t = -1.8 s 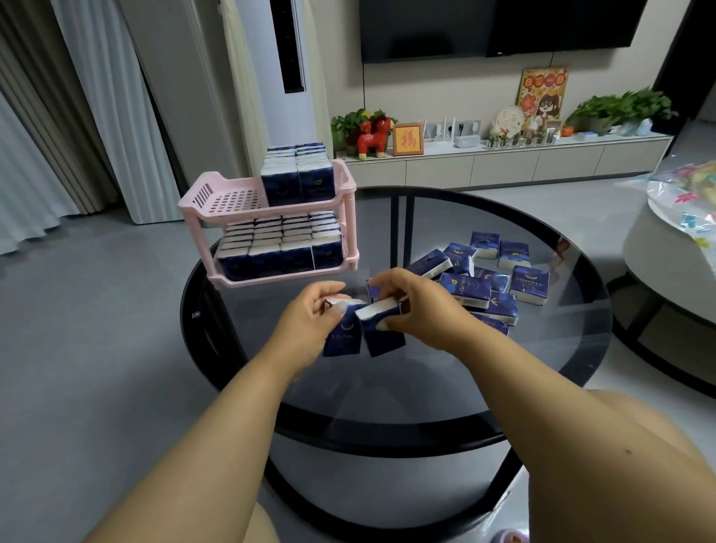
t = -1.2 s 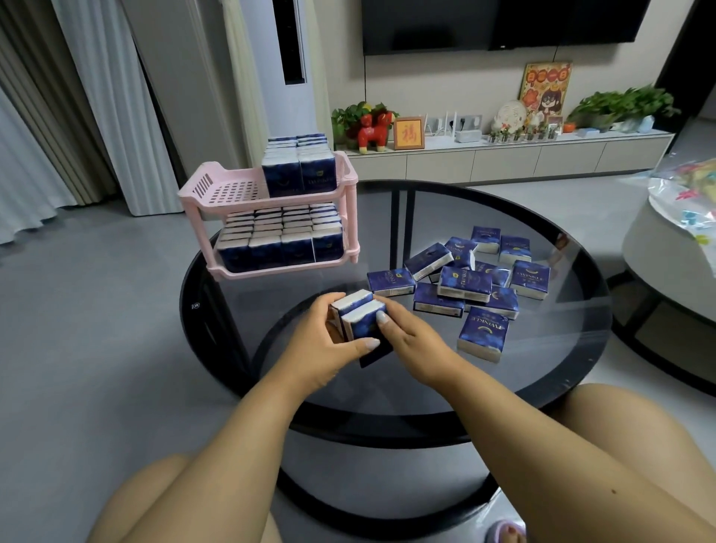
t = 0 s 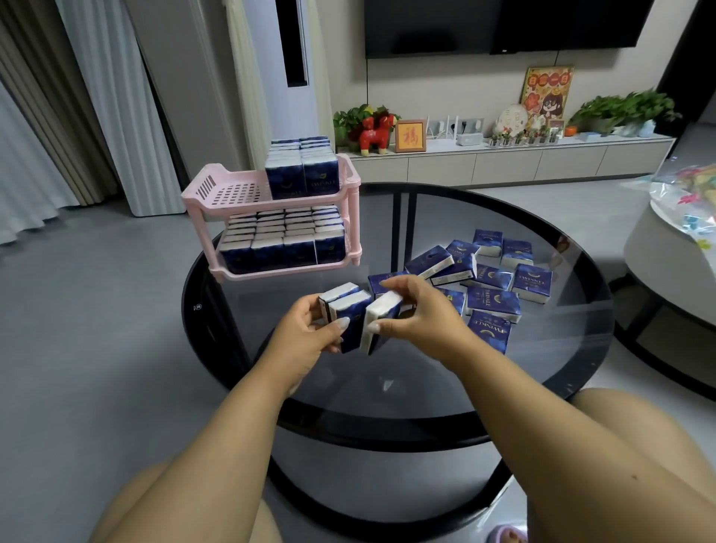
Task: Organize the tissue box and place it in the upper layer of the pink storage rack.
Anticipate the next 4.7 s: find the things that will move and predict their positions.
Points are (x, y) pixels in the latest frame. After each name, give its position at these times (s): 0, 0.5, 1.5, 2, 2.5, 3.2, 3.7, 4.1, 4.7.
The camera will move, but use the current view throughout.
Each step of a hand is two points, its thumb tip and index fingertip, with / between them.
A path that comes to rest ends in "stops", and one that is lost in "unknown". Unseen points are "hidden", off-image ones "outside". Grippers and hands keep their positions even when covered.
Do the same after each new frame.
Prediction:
blue tissue pack: (338, 300) (346, 299) (270, 218) (224, 125) (252, 142) stops
blue tissue pack: (351, 317) (358, 310) (274, 227) (226, 131) (252, 147) stops
blue tissue pack: (383, 318) (369, 327) (278, 254) (230, 155) (253, 168) stops
blue tissue pack: (383, 282) (383, 282) (383, 282) (383, 282) (383, 282) (383, 282) (383, 282) (383, 282) (356, 302)
blue tissue pack: (428, 262) (428, 262) (428, 262) (428, 262) (428, 262) (428, 262) (428, 262) (428, 262) (385, 276)
left hand: (344, 324)/(335, 297) (374, 349)/(348, 299) (284, 273)/(272, 224) (236, 172)/(225, 133) (254, 183)/(251, 148) (263, 183)/(242, 136) (248, 155)/(220, 118) (253, 131)/(254, 127) (363, 320)/(347, 277)
right hand: (370, 328)/(381, 288) (376, 310)/(366, 297) (328, 261)/(317, 278) (304, 281)/(322, 305) (300, 279)/(308, 292) (299, 282)/(306, 293) (299, 282)/(309, 296) (305, 283)/(316, 290) (371, 277)/(368, 275)

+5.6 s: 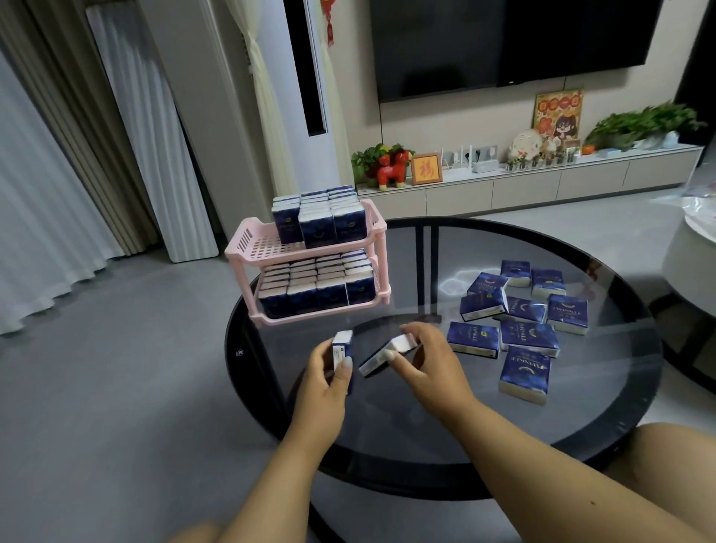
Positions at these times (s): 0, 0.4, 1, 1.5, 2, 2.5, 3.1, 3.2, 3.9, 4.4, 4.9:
blue tissue pack: (342, 356) (362, 356) (369, 346) (365, 345) (286, 266) (257, 202) (278, 209) (280, 209) (285, 212) hidden hidden
blue tissue pack: (388, 354) (388, 362) (383, 359) (378, 362) (299, 291) (266, 226) (284, 230) stops
blue tissue pack: (473, 339) (473, 339) (473, 339) (473, 339) (473, 339) (473, 339) (473, 339) (473, 339) (473, 339) (473, 339) (457, 332)
left hand: (350, 356)/(342, 339) (385, 369)/(377, 353) (390, 375)/(372, 350) (384, 370)/(364, 348) (304, 300)/(286, 267) (268, 233)/(256, 207) (284, 233)/(277, 211) (286, 234)/(278, 210) (288, 238)/(279, 212) (269, 189)/(268, 199) (360, 310)/(364, 328)
right hand: (386, 351)/(399, 325) (382, 356)/(394, 327) (394, 345)/(381, 338) (395, 347)/(380, 350) (370, 343)/(369, 344) (362, 345)/(369, 343) (356, 346)/(366, 341) (356, 346)/(366, 340) (356, 346)/(365, 340) (358, 345)/(367, 339) (447, 334)/(470, 326)

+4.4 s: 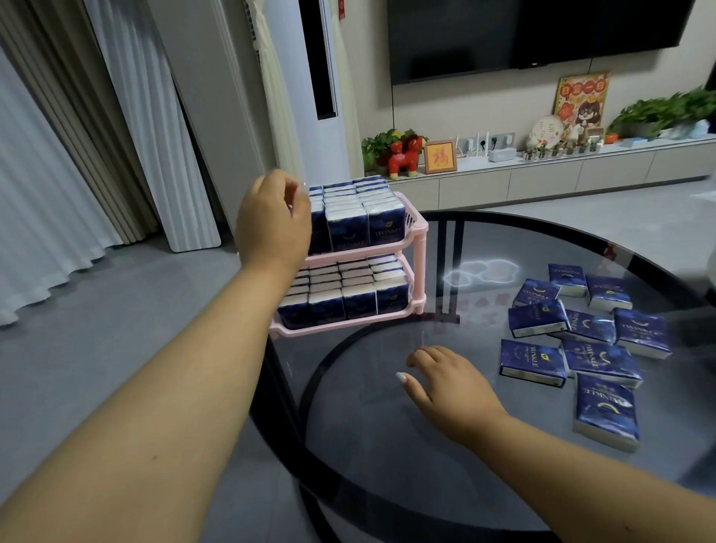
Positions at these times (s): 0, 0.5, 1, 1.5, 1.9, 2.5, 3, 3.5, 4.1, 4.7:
blue tissue pack: (533, 362) (514, 354) (453, 406) (424, 388) (400, 386) (441, 388) (444, 386) (393, 355) (283, 207) (298, 210)
blue tissue pack: (606, 411) (606, 411) (565, 393) (526, 376) (495, 374) (471, 421) (453, 409) (408, 379) (294, 237) (307, 233)
left hand: (297, 181)/(295, 193) (406, 331)/(410, 352) (467, 437)/(446, 365) (405, 367)/(420, 376) (394, 377)/(400, 377) (431, 392)/(439, 389) (463, 424)/(433, 379) (415, 387)/(391, 354) (298, 247)/(280, 206) (304, 242)/(297, 208)
right hand: (400, 369)/(406, 359) (503, 358)/(528, 346) (510, 396)/(507, 346) (494, 415)/(504, 389) (499, 380)/(509, 362) (468, 406)/(476, 390) (478, 411)/(452, 384) (447, 389)/(422, 381) (414, 387)/(417, 380) (413, 389)/(413, 376)

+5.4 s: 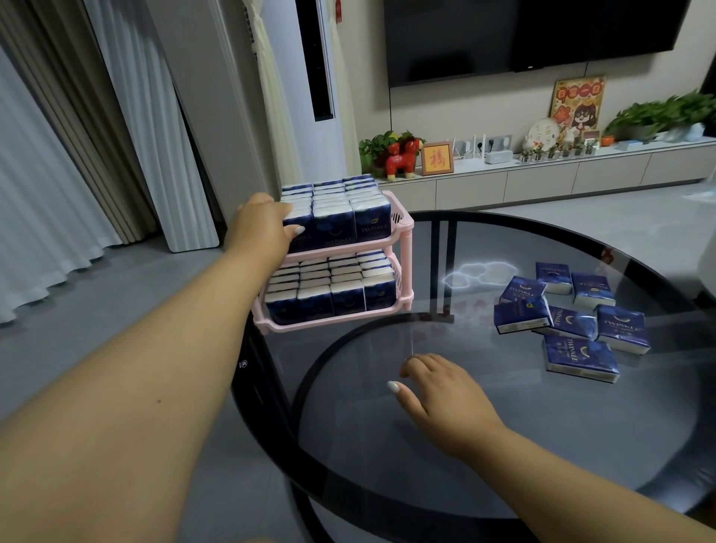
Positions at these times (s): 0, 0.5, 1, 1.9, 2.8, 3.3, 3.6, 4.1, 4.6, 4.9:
blue tissue pack: (582, 358) (582, 358) (582, 358) (552, 349) (432, 359) (425, 356) (433, 357) (435, 351) stops
blue tissue pack: (522, 315) (522, 315) (522, 315) (522, 315) (506, 315) (509, 340) (478, 367) (459, 375) (451, 370) (451, 371)
blue tissue pack: (572, 324) (572, 324) (572, 324) (572, 324) (572, 324) (572, 324) (572, 324) (572, 324) (552, 318) (525, 321)
left hand: (299, 225)/(286, 220) (301, 226)/(286, 209) (362, 243)/(352, 234) (443, 360)/(443, 366) (428, 353)/(419, 329) (421, 354)/(407, 339) (424, 354)/(417, 337) (460, 377)/(434, 347) (453, 376)/(428, 344) (455, 372)/(428, 344)
right hand: (390, 381)/(397, 371) (391, 380)/(399, 372) (395, 372)/(406, 382) (531, 350)/(579, 341) (514, 326)/(506, 292) (514, 324)/(514, 337) (469, 359)/(479, 343) (481, 347)/(487, 329) (517, 329)/(546, 315) (502, 327)/(518, 321)

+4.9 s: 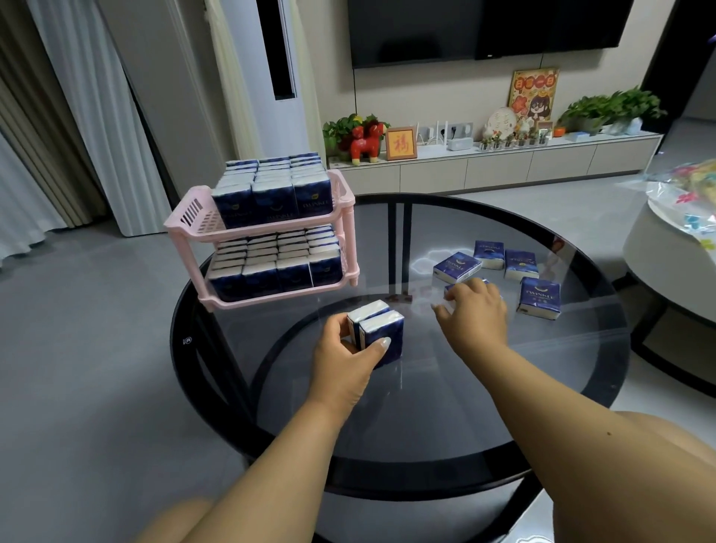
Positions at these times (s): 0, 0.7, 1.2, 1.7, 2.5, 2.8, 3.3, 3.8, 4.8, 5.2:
blue tissue pack: (365, 316) (345, 308) (352, 307) (360, 307) (337, 312) (273, 281) (117, 125) (182, 150) (209, 167) (206, 165)
blue tissue pack: (383, 337) (365, 328) (366, 317) (373, 316) (343, 323) (282, 292) (123, 136) (185, 157) (207, 172) (203, 172)
blue tissue pack: (455, 292) (433, 312) (392, 335) (386, 332) (354, 350) (291, 322) (135, 170) (188, 182) (206, 196) (203, 195)
left hand: (386, 338)/(362, 313) (365, 327)/(347, 308) (368, 326)/(355, 303) (399, 342)/(363, 306) (367, 356)/(341, 319) (302, 324)/(280, 288) (150, 184)/(138, 145) (197, 191)/(195, 165) (214, 195)/(219, 162) (211, 192)/(206, 153)
right hand: (436, 298)/(451, 293) (423, 310)/(441, 288) (398, 326)/(402, 303) (386, 332)/(376, 303) (352, 319)/(341, 308) (334, 308)/(325, 305) (303, 326)/(315, 310) (300, 323)/(305, 295) stops

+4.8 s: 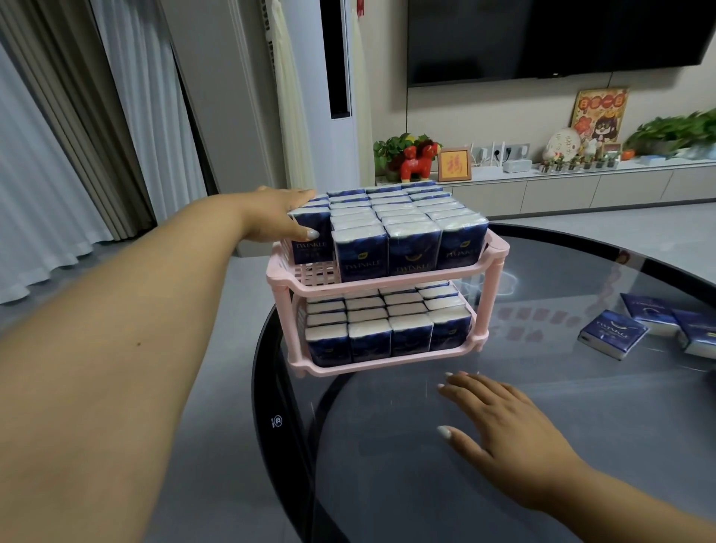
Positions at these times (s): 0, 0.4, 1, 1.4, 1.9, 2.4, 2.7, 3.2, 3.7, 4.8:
blue tissue pack: outside outside outside outside outside (591, 406) (561, 413) (553, 410) (530, 402) (520, 393)
blue tissue pack: (613, 334) (613, 334) (613, 334) (613, 334) (613, 334) (613, 334) (613, 334) (589, 351) (571, 386) (538, 428)
left hand: (315, 232)/(317, 191) (314, 229)/(305, 181) (429, 106)/(426, 88) (567, 327)/(583, 328) (562, 417)/(557, 408) (543, 396)/(548, 401) (530, 402)/(536, 400) (522, 397)/(528, 394) (510, 393)/(518, 382) (556, 436)/(526, 398)
right hand: (443, 426)/(430, 371) (443, 424)/(431, 372) (448, 425)/(433, 378) (535, 372)/(532, 374) outside (579, 440)/(608, 380) (608, 357)/(612, 338) (584, 346)/(611, 338) (586, 378)/(577, 352) (593, 419)/(540, 405)

